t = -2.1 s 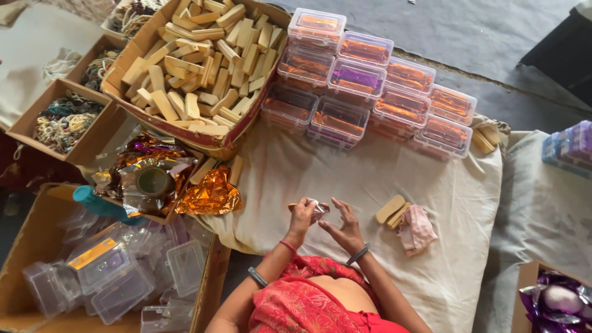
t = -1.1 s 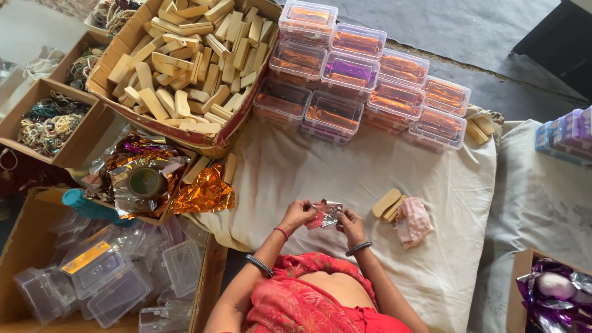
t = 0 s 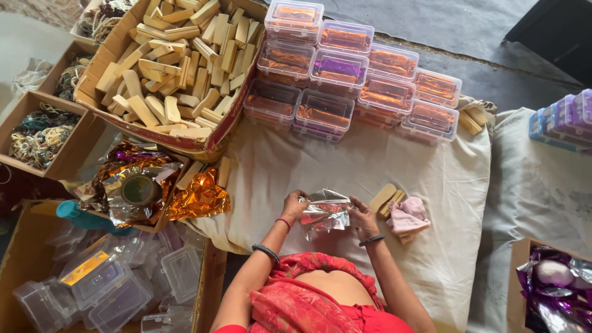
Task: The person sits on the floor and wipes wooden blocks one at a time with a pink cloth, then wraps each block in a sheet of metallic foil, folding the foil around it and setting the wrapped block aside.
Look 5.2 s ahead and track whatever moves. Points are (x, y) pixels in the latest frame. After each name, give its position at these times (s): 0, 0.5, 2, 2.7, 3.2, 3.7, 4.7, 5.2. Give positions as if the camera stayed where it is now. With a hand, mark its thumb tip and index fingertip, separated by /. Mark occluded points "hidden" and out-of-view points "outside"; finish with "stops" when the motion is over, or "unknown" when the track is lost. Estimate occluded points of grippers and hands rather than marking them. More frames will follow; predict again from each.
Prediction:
orange and silver foil sheet: (326, 212) (331, 198) (340, 194) (338, 193) (332, 193) (338, 198) (334, 204) (334, 206)
left hand: (309, 201)/(307, 195) (309, 201)/(306, 193) (318, 201)/(319, 187) (336, 218)/(343, 208) (337, 238)/(346, 210) (333, 227)/(346, 207) (350, 224)/(353, 202) (350, 228)/(359, 204)
right hand: (349, 208)/(349, 197) (354, 206)/(350, 189) (352, 205)/(349, 186) (351, 202)/(353, 184) (351, 205)/(346, 191) (353, 207)/(358, 200) (356, 218)/(358, 203) (366, 228)/(365, 212)

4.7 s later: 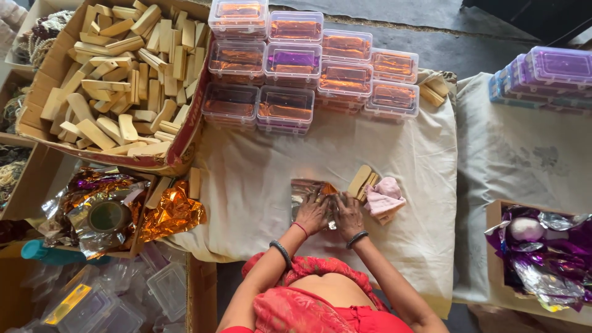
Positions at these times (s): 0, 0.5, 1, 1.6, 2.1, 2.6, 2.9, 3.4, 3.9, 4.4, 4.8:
orange and silver foil sheet: (312, 198) (312, 200) (314, 200) (310, 188) (307, 186) (306, 185) (313, 185) (309, 193) stops
wooden block: (359, 180) (359, 180) (353, 186) (323, 203) (323, 195) (330, 190) (306, 185) (313, 181) stops
left hand: (331, 215)/(330, 193) (331, 219)/(337, 194) (327, 223)/(335, 199) (322, 226)/(332, 201) (317, 218)/(330, 178) (320, 218)/(330, 195) (323, 218)/(335, 197) (321, 220)/(328, 207) (320, 226)/(327, 212) stops
right hand: (335, 209)/(334, 194) (346, 217)/(342, 201) (358, 184)/(349, 176) (331, 211)/(333, 197) (323, 206)/(330, 191) (329, 198)/(335, 191) (309, 190)/(308, 177) (315, 190)/(313, 173) (317, 192)/(311, 174) (323, 194)/(321, 176) (326, 192)/(324, 176)

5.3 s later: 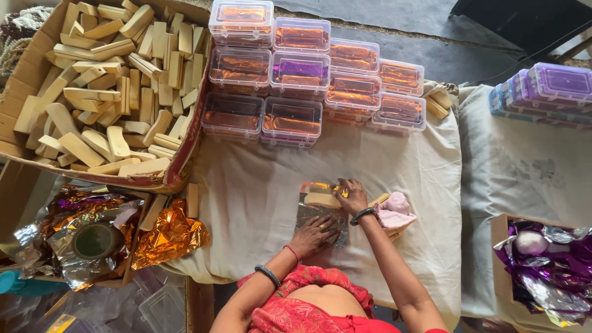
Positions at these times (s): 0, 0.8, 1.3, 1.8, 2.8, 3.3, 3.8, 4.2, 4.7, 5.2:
orange and silver foil sheet: (322, 211) (326, 213) (325, 212) (326, 216) (321, 213) (325, 200) (326, 196) (325, 199) (324, 201) (327, 204)
left hand: (329, 243)/(340, 229) (317, 209)/(320, 187) (315, 207)/(319, 199) (313, 214)/(318, 199) (331, 241)/(333, 225) (332, 239)/(333, 223) (318, 199)/(320, 196) (332, 221)/(335, 207) (331, 231)/(342, 215) (334, 232)/(338, 222)
right hand: (334, 192)/(339, 179) (337, 202)/(337, 200) (340, 208)/(336, 204) (341, 201)/(344, 195) (333, 210)/(337, 200) (340, 199)/(343, 184) (341, 199)/(344, 187) stops

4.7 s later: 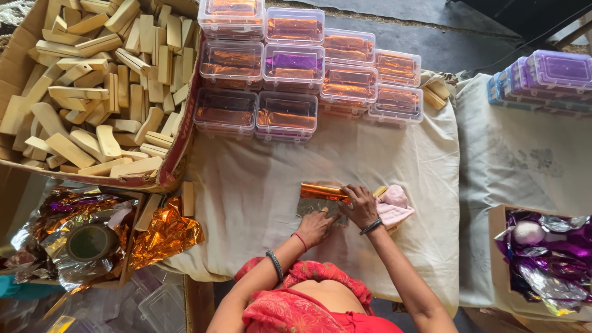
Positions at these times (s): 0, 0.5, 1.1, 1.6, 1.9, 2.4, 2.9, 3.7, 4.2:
left hand: (329, 230)/(341, 214) (333, 231)/(336, 220) (319, 183)/(323, 191) (318, 186)/(323, 191) (317, 192)/(322, 204) (332, 237)/(325, 231) (330, 239)/(326, 234) (326, 237)/(329, 226) (320, 207)/(321, 192)
right hand: (340, 203)/(343, 186) (340, 200)/(344, 190) (343, 201)/(344, 190) (337, 198)/(337, 191) (335, 201)/(336, 195) (334, 206)/(334, 200) (335, 203)/(336, 188) (337, 201)/(340, 189) (341, 203)/(340, 197)

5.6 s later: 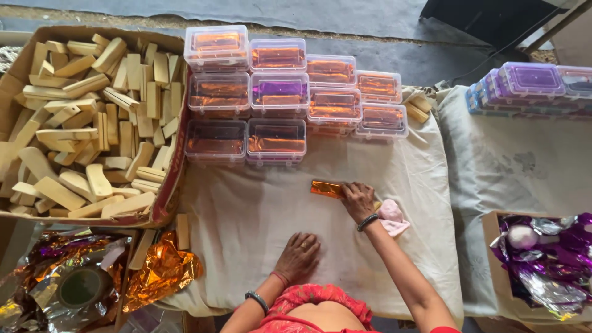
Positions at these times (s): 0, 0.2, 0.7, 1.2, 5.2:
orange and silver foil sheet: (328, 189) (333, 180) (340, 174) (342, 160) (342, 160)
pink cloth: (392, 217) (392, 217) (392, 217) (390, 237) hidden
left hand: (317, 260)/(318, 243) (317, 261)/(318, 243) (317, 259)/(318, 242) (320, 257)/(320, 240) (89, 248)/(86, 245)
right hand: (341, 197)/(341, 184) (345, 186)/(346, 174) (355, 190)/(359, 172) (388, 229)/(394, 217) unknown

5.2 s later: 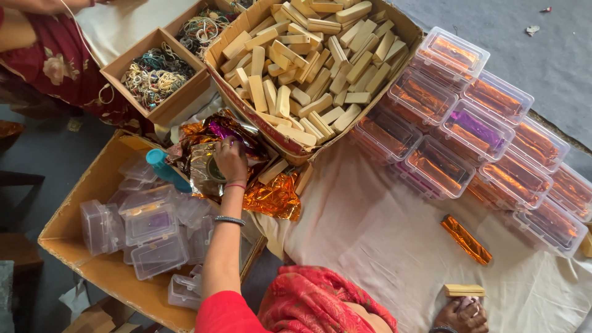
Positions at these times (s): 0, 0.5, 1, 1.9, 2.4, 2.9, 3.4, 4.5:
purple foil sheet: (220, 129) (218, 129) (220, 134) (236, 131) (233, 131) (235, 131) (236, 135) (288, 157)
left hand: (241, 146)/(240, 142) (242, 139)/(247, 133) (248, 149)/(249, 143) (251, 154)/(241, 140) (253, 151)/(243, 137) (251, 151)/(243, 140) (250, 151)/(245, 143) (246, 152)/(244, 148)

